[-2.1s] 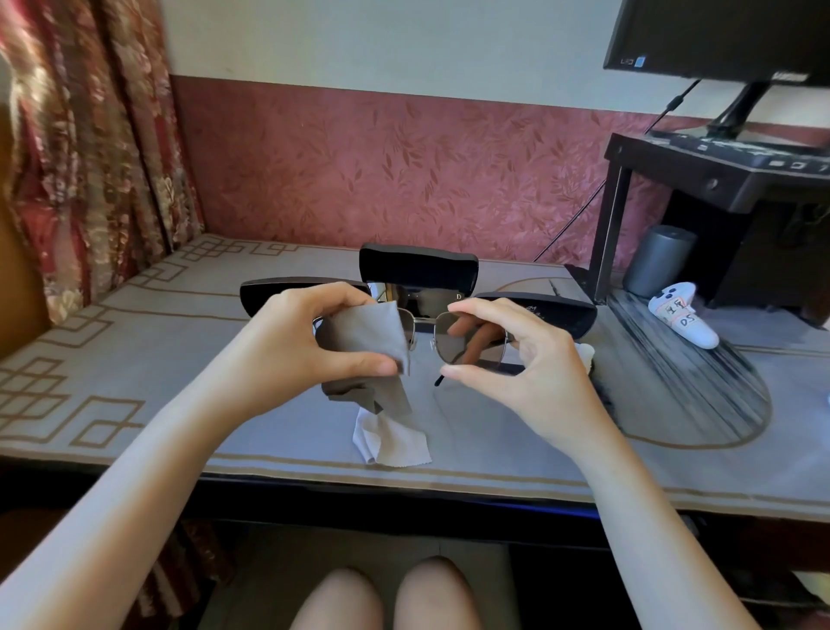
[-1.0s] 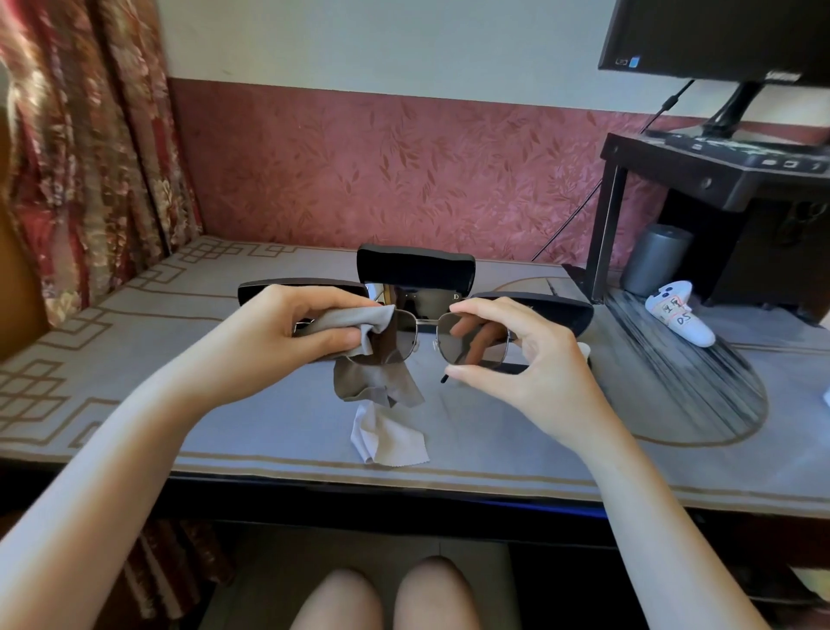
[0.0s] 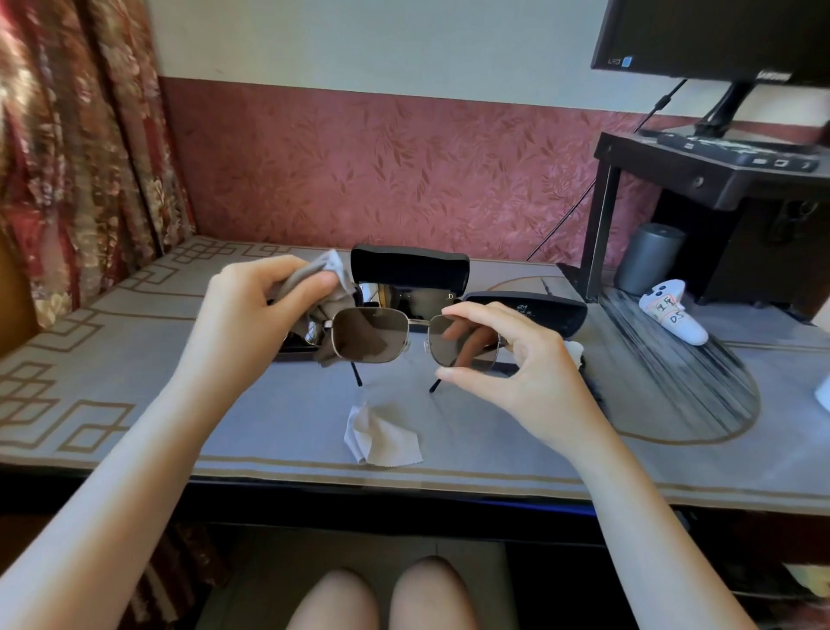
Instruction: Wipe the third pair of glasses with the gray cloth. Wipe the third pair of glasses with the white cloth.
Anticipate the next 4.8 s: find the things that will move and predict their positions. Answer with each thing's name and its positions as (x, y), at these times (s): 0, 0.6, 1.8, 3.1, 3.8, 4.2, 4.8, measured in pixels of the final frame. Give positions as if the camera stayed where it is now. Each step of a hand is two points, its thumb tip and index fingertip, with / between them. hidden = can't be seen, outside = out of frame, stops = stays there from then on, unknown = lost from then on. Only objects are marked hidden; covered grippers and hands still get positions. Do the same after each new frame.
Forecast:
metal-framed sunglasses: (418, 336) (415, 333) (403, 333) (386, 336) (353, 337) (343, 336) (350, 341)
gray cleaning cloth: (318, 299) (269, 367) (329, 312) (256, 424) stops
white cleaning cloth: (381, 438) (381, 438) (381, 438) (381, 438) (381, 438) (380, 440) (441, 342)
left hand: (333, 275)/(333, 298) (275, 331)/(274, 365) (337, 288)/(332, 310) (349, 386)/(342, 290) (330, 376)/(311, 316) (317, 374)/(301, 310) (317, 381)/(307, 312)
right hand: (438, 373)/(438, 315) (433, 369)/(434, 309) (425, 368)/(423, 310) (410, 370)/(408, 310) (452, 333)/(463, 289) (352, 472)/(369, 433) (446, 308)/(445, 321)

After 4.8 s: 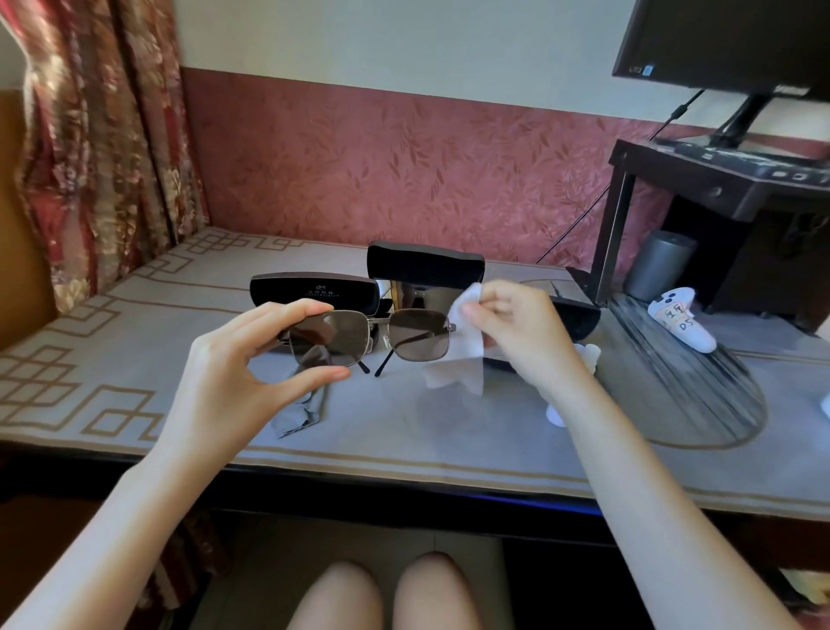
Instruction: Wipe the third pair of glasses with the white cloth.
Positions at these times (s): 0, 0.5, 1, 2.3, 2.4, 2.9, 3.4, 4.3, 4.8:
metal-framed sunglasses: (379, 335) (381, 329) (390, 332) (398, 346) (405, 352) (409, 348) (414, 355) stops
white cleaning cloth: (460, 340) (415, 353) (429, 354) (457, 368) (449, 373) (451, 361) (454, 386) (470, 386) (463, 370)
left hand: (348, 373)/(337, 306) (353, 367)/(339, 299) (359, 372)/(349, 297) (372, 386)/(364, 312) (377, 392)/(372, 317) (384, 390)/(374, 314) (386, 396)/(379, 319) (396, 395)/(390, 323) (389, 398)/(381, 320)
right hand: (466, 307)/(465, 320) (415, 322)/(402, 326) (404, 368)/(424, 350) (430, 355)/(435, 359) (424, 376)/(435, 367) (421, 318)/(438, 355) (423, 389)/(440, 386) (429, 391)/(448, 384) (433, 340)/(449, 371)

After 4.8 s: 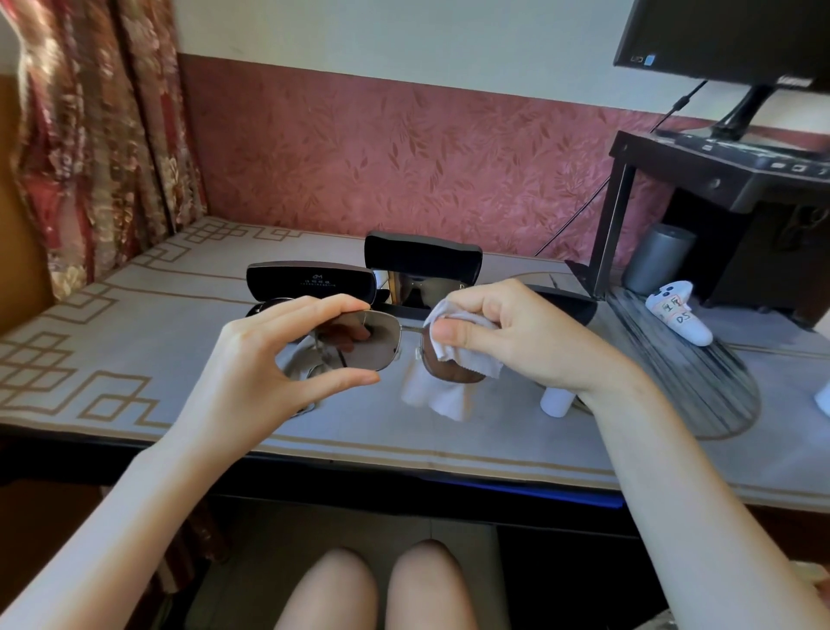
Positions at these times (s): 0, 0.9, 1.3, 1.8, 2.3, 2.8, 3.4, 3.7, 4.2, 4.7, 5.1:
metal-framed sunglasses: (411, 343) (421, 342) (410, 340) (415, 345) (414, 348) (410, 339) (413, 339) (432, 352) (418, 340) stops
white cleaning cloth: (455, 356) (462, 345) (492, 348) (474, 376) (457, 375) (487, 370) (484, 368) (468, 382) (485, 369) (484, 360) (466, 354)
right hand: (426, 327)/(442, 358) (437, 311)/(454, 346) (471, 327)/(481, 349) (458, 389)/(465, 377) (424, 386)/(435, 373) (467, 383)/(479, 374) (467, 378)/(471, 368) (442, 384)/(451, 377) (461, 369)/(466, 367) (464, 353)/(472, 357) (438, 332)/(448, 350)

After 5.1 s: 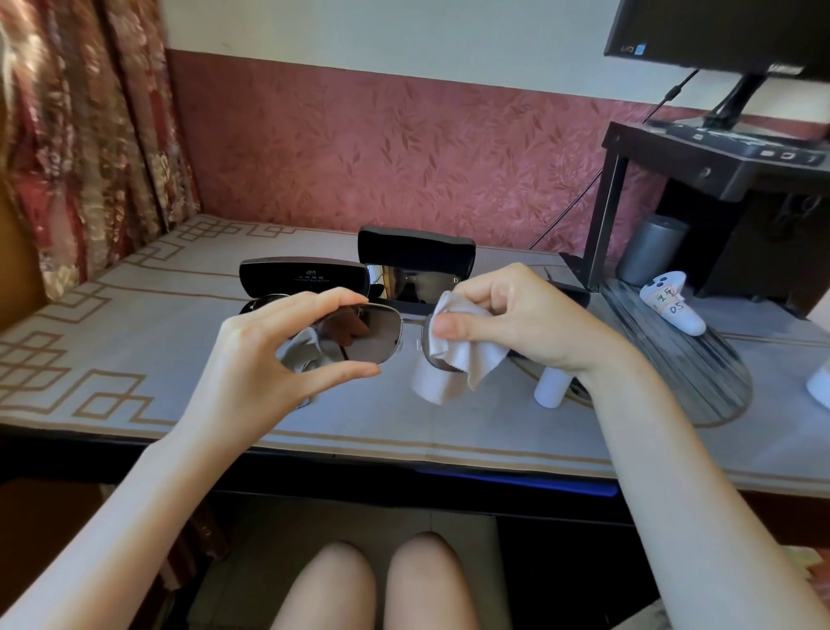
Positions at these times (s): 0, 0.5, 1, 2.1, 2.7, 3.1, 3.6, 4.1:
metal-framed sunglasses: (411, 336) (411, 327) (400, 320) (406, 335) (411, 336) (409, 342) stops
white cleaning cloth: (456, 346) (449, 335) (492, 333) (486, 350) (431, 335) (412, 348) (414, 351) (410, 356)
left hand: (380, 373)/(370, 303) (382, 363)/(369, 292) (370, 355)/(354, 282) (375, 373)/(365, 298) (389, 370)/(376, 296) (395, 375)/(381, 297) (391, 371)/(377, 300) (397, 376)/(380, 281)
right hand: (428, 324)/(438, 342) (417, 308)/(426, 328) (468, 317)/(481, 339) (459, 316)/(463, 348) (387, 314)/(410, 343) (368, 329)/(407, 365) (392, 316)/(403, 317) (386, 340)/(384, 334)

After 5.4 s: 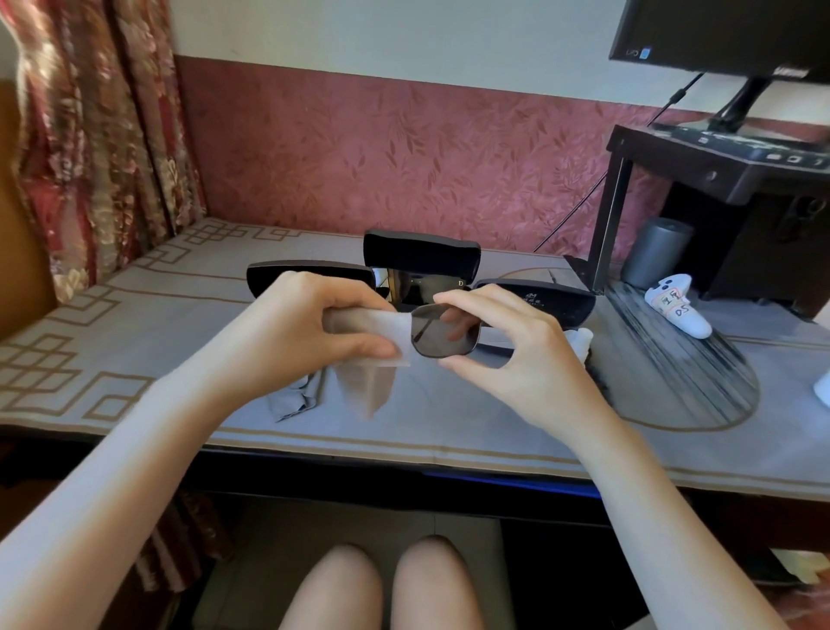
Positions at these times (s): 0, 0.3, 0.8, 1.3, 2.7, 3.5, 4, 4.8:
metal-framed sunglasses: (403, 331) (402, 328) (405, 331) (412, 330) (418, 336) (415, 340) (416, 352) (421, 353)
white cleaning cloth: (368, 351) (346, 338) (381, 341) (350, 326) (360, 322) (393, 352) (365, 363) (382, 364)
left hand: (396, 350)/(401, 321) (357, 297)/(374, 311) (403, 326)/(397, 332) (355, 299)/(371, 292) (371, 296)/(365, 309) (424, 339)/(394, 343) (391, 382)/(391, 354) (409, 380)/(397, 363)
right hand: (447, 355)/(436, 303) (445, 359)/(441, 300) (445, 362)/(435, 303) (448, 358)/(446, 300) (452, 367)/(455, 309) (444, 368)/(444, 308) (453, 382)/(452, 329) (452, 376)/(446, 318)

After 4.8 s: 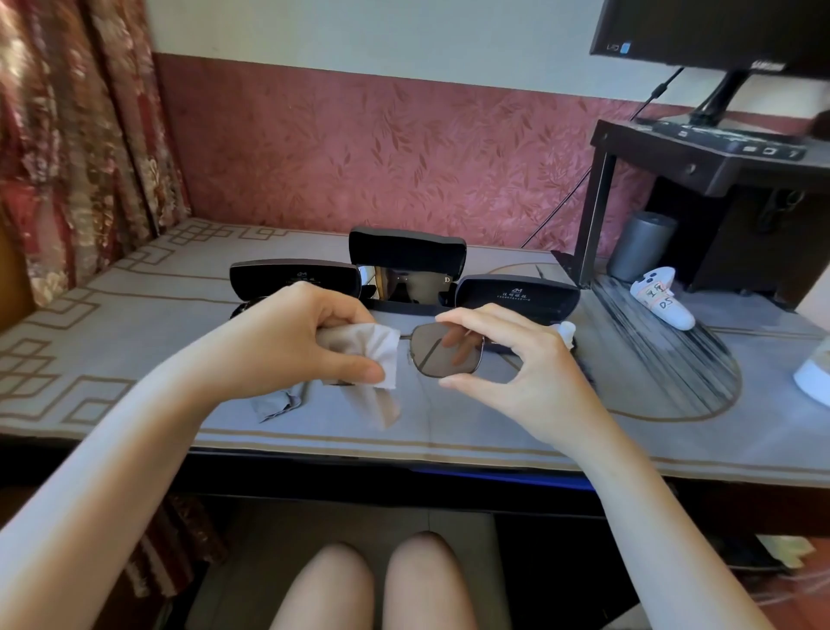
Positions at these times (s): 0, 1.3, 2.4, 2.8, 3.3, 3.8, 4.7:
metal-framed sunglasses: (402, 349) (403, 346) (414, 333) (417, 338) (408, 340) (407, 332) (409, 324)
white cleaning cloth: (363, 361) (335, 354) (341, 323) (333, 327) (333, 328) (328, 315) (267, 325)
left hand: (391, 376)/(378, 360) (366, 369)/(366, 344) (364, 297)/(378, 298) (341, 317)/(365, 303) (357, 313)/(349, 313) (344, 287)/(341, 304) (255, 284)/(270, 319)
right hand: (434, 371)/(427, 314) (440, 371)/(435, 311) (451, 370)/(451, 310) (449, 371)/(451, 314) (439, 367)/(440, 307) (443, 367)/(444, 309) (441, 363)/(441, 301)

